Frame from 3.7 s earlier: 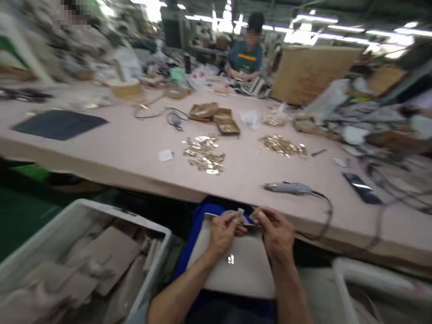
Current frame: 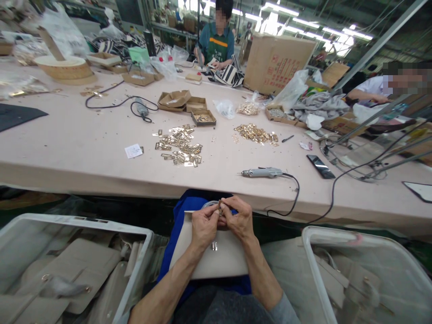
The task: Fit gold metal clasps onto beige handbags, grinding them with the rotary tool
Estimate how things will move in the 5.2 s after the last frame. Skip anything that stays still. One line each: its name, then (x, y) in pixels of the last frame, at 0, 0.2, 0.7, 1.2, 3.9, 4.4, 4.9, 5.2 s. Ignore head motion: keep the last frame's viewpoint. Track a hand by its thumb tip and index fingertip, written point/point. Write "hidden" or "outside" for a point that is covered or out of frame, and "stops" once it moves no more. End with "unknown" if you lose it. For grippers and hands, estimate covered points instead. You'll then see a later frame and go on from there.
beige handbag: (214, 250) (214, 252) (212, 252) (215, 247) hidden hidden (229, 219) (225, 229)
grey corded rotary tool: (263, 173) (263, 173) (263, 173) (263, 173) (249, 145) (249, 145) (253, 147) (262, 153)
right hand: (225, 204)/(220, 201) (224, 205)/(220, 203) (221, 203)/(221, 206) (226, 194)/(225, 196) (248, 137)/(250, 139) (249, 136)/(250, 139) (253, 137)/(255, 141) (262, 143)/(265, 148)

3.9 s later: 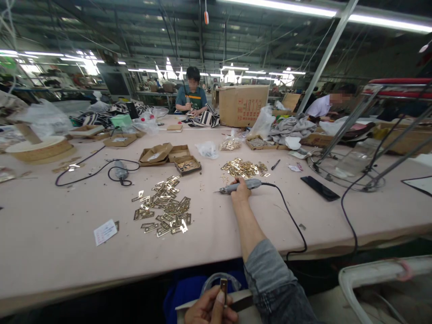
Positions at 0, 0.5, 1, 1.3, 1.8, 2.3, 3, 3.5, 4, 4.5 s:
gold metal clasp plate: hidden hidden (225, 290) (226, 296) (226, 291) (226, 296) (226, 295) (227, 299) stops
grey corded rotary tool: (241, 186) (241, 186) (246, 189) (257, 195) (280, 252) (274, 276) (271, 279) (256, 287) (263, 233) (267, 202)
right hand: (237, 178)/(240, 180) (238, 177)/(240, 180) (243, 178)/(246, 182) (254, 185)/(258, 189) (271, 231)/(275, 230) (258, 253)/(263, 249) (251, 257)/(255, 254) (226, 281)/(230, 278) unknown

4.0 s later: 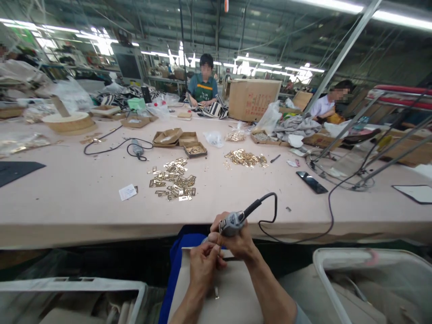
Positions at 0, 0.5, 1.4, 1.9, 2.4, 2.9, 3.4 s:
beige handbag: (218, 293) (219, 286) (229, 256) stops
grey corded rotary tool: (251, 195) (258, 177) (240, 171) stops
left hand: (221, 243)/(223, 252) (221, 242)/(222, 243) (221, 235)/(220, 237) stops

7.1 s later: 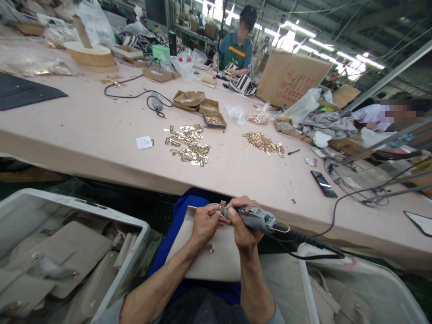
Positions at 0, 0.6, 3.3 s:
grey corded rotary tool: (250, 217) (240, 211) (255, 178)
left hand: (227, 209)/(229, 208) (227, 210)/(226, 218) (201, 213)/(195, 210)
right hand: (233, 210)/(236, 206) (219, 209)/(222, 207) (267, 221)/(265, 218)

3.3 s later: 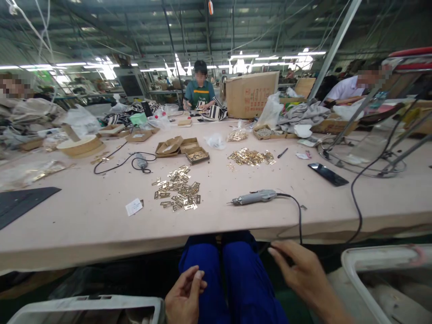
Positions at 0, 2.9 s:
right hand: (276, 255)/(273, 250) (229, 161)/(227, 156)

